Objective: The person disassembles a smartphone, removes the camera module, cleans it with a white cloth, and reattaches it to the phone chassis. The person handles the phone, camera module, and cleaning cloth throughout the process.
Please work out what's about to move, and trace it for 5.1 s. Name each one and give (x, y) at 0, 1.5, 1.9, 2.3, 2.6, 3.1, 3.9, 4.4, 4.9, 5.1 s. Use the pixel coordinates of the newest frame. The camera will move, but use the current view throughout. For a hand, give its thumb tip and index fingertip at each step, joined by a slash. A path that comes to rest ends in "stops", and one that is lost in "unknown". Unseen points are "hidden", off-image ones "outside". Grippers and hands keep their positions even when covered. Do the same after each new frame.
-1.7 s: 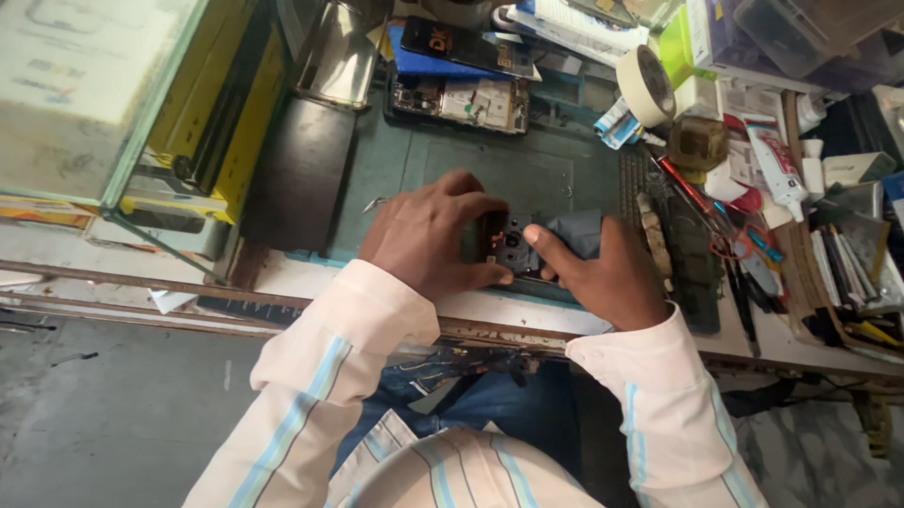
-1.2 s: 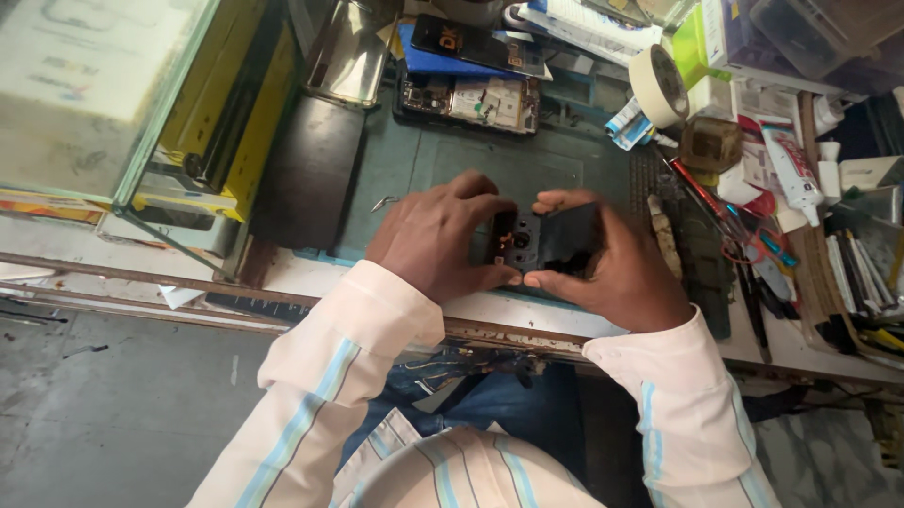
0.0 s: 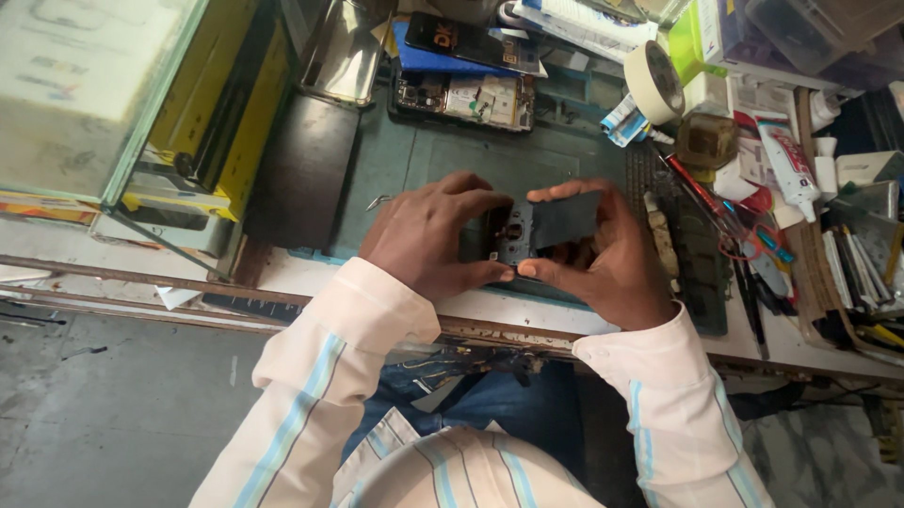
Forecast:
black camera cover plate with flap: (548, 226) (545, 220) (540, 203) (517, 178) (509, 172) (493, 150) (489, 176) (469, 168) (475, 176) (477, 176)
left hand: (501, 279)/(505, 202) (503, 278)/(504, 200) (508, 275)/(508, 188) (505, 267)/(507, 180) (506, 263)/(504, 178) (503, 248)/(493, 190) (500, 239)/(489, 156) (453, 220)/(428, 151) (458, 221)/(435, 144) (453, 223)/(435, 143)
right hand: (525, 272)/(556, 195) (573, 212)/(554, 176) (583, 207)/(558, 178) (584, 206)/(556, 174) (579, 205)/(554, 171) (578, 205)/(554, 172) (580, 204)/(556, 171) (564, 215)/(550, 183) (558, 218)/(550, 185) (551, 221)/(545, 185)

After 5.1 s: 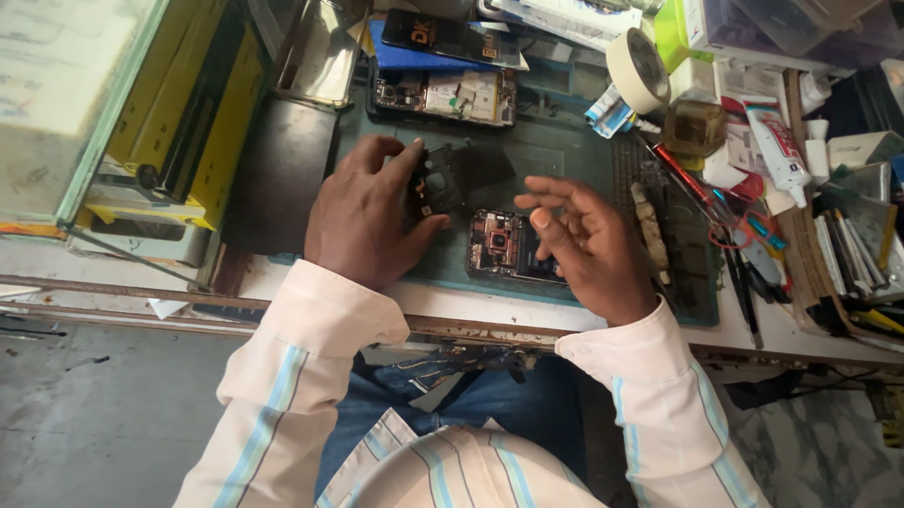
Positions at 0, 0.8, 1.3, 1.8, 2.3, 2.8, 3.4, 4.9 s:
black camera cover plate with flap: (459, 175) (472, 184) (481, 190) (487, 197) (503, 196) (498, 201) (491, 211) (483, 224)
left hand: (437, 223)/(415, 143) (444, 227)/(428, 106) (458, 232)/(438, 108) (456, 238)/(439, 109) (458, 237)/(443, 115) (454, 237)/(446, 132) (459, 256)/(456, 146) (476, 239)/(446, 206)
right hand: (534, 218)/(529, 182) (531, 221)/(544, 174) (483, 247)/(487, 159) (487, 239)/(489, 166) (498, 234)/(513, 160) (494, 239)/(508, 166) (489, 254)/(498, 195) (498, 241)/(499, 222)

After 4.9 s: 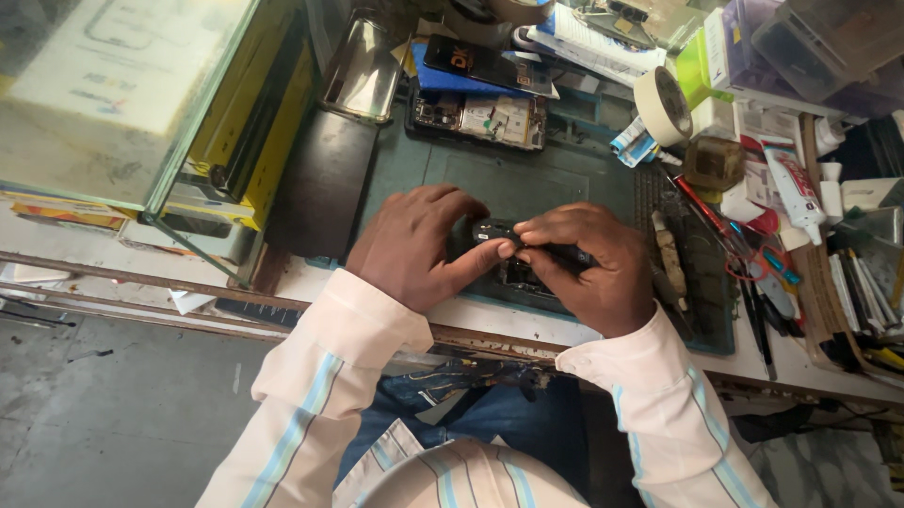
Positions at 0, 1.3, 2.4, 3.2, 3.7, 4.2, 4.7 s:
opened smartphone chassis: (559, 271) (559, 271) (559, 271) (559, 271) (559, 271) (559, 271) (581, 263)
black camera cover plate with flap: (514, 237) (521, 238) (522, 208) (496, 180) (491, 179) (497, 183) (497, 183)
left hand: (509, 251)/(478, 217) (515, 266)/(485, 207) (509, 258)/(487, 158) (491, 223)/(453, 147) (482, 209)/(448, 143) (512, 274)/(491, 178) (516, 306)/(512, 213)
right hand: (527, 255)/(531, 236) (531, 272)/(547, 258) (558, 249)/(569, 234) (610, 194)/(600, 181) (606, 191)/(604, 179) (577, 244)/(584, 222) (573, 314)/(573, 229)

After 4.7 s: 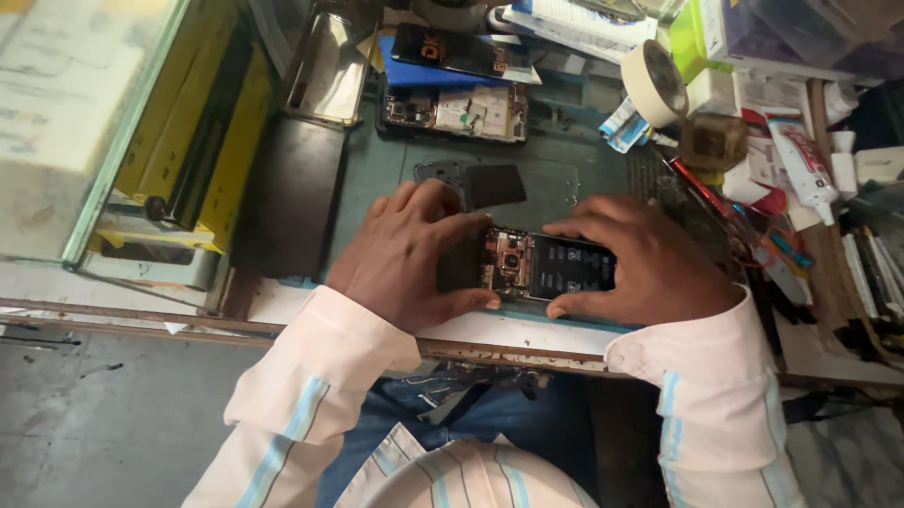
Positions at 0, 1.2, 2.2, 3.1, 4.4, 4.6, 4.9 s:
opened smartphone chassis: (554, 267) (627, 302) (676, 407) (673, 407) (660, 406) stops
left hand: (492, 313)/(484, 218) (513, 294)/(494, 242) (649, 395)/(659, 384) (646, 395)/(655, 382) (654, 403)/(668, 383) (653, 405)/(667, 384) (653, 409)/(665, 390)
right hand: (552, 317)/(547, 230) (648, 322)/(666, 278) (685, 413)/(703, 384) (683, 415)/(700, 381) (680, 416)/(691, 384) (688, 411)/(689, 384) (694, 405)/(710, 396)

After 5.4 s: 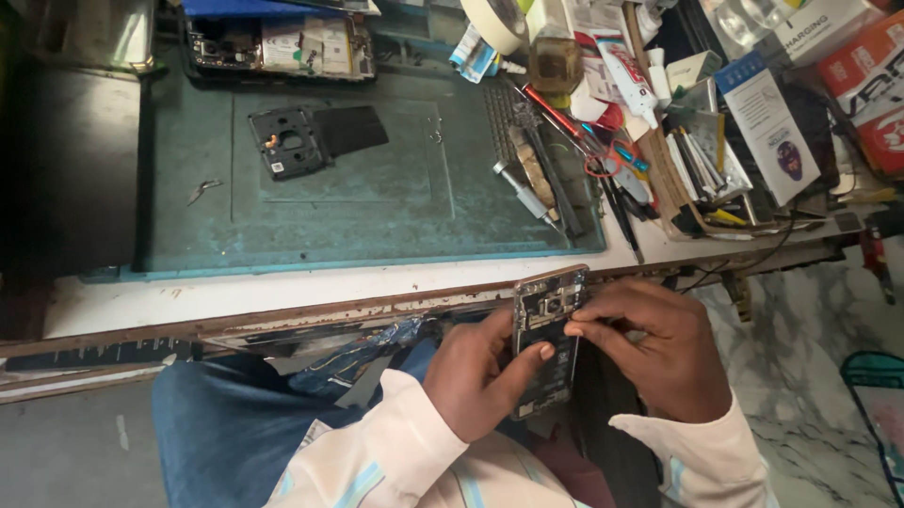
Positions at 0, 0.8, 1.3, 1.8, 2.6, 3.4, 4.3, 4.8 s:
opened smartphone chassis: (547, 341) (548, 342) (544, 340) (547, 338) (586, 315) (630, 313) (521, 338) (503, 353)
left hand: (545, 351)/(544, 328) (539, 352)/(541, 331) (536, 334)/(548, 316) (537, 330)/(551, 312) (591, 392)/(564, 274) (579, 404)/(587, 318) (516, 331)/(527, 306) (498, 333)/(515, 320)
right hand: (579, 329)/(583, 313) (581, 332)/(588, 309) (578, 329)/(587, 306) (581, 326)/(592, 308) (612, 333)/(558, 269) (690, 320)/(581, 274) (528, 356)/(544, 280) (534, 350)/(541, 302)

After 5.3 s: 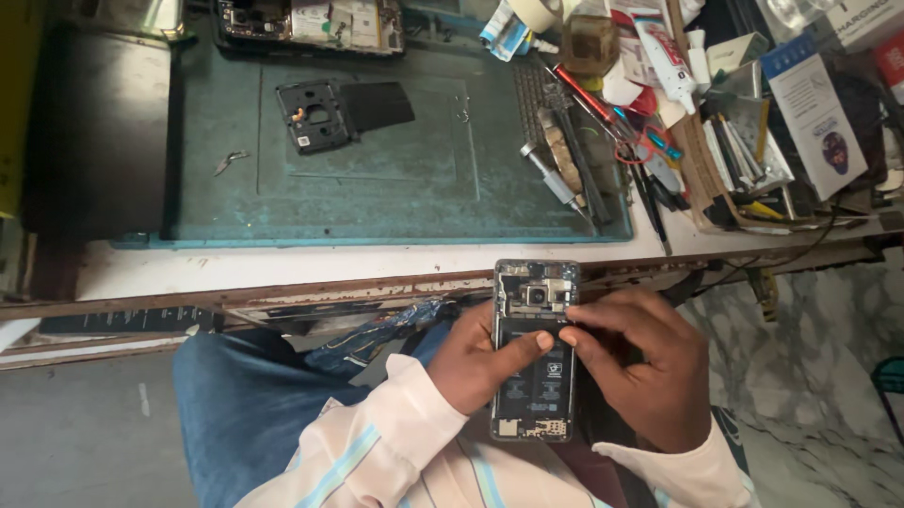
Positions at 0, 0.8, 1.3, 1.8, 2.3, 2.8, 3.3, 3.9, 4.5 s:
opened smartphone chassis: (535, 350) (536, 353) (537, 362) (540, 382) (542, 389) (541, 393) (542, 394) (538, 383) (540, 387)
left hand: (545, 341)/(559, 325) (548, 344)/(559, 324) (553, 353)/(570, 332) (566, 381)/(578, 357) (564, 389)/(580, 369) (563, 391)/(565, 381) (569, 392)/(578, 381) (564, 376)/(571, 356) (565, 384)/(570, 360)
right hand: (570, 335)/(580, 307) (571, 337)/(574, 320) (576, 336)/(586, 320) (564, 352)/(575, 330) (575, 366)/(579, 341) (570, 363)/(574, 339) (572, 366)/(575, 344) (568, 355)/(571, 323) (567, 356)/(574, 335)

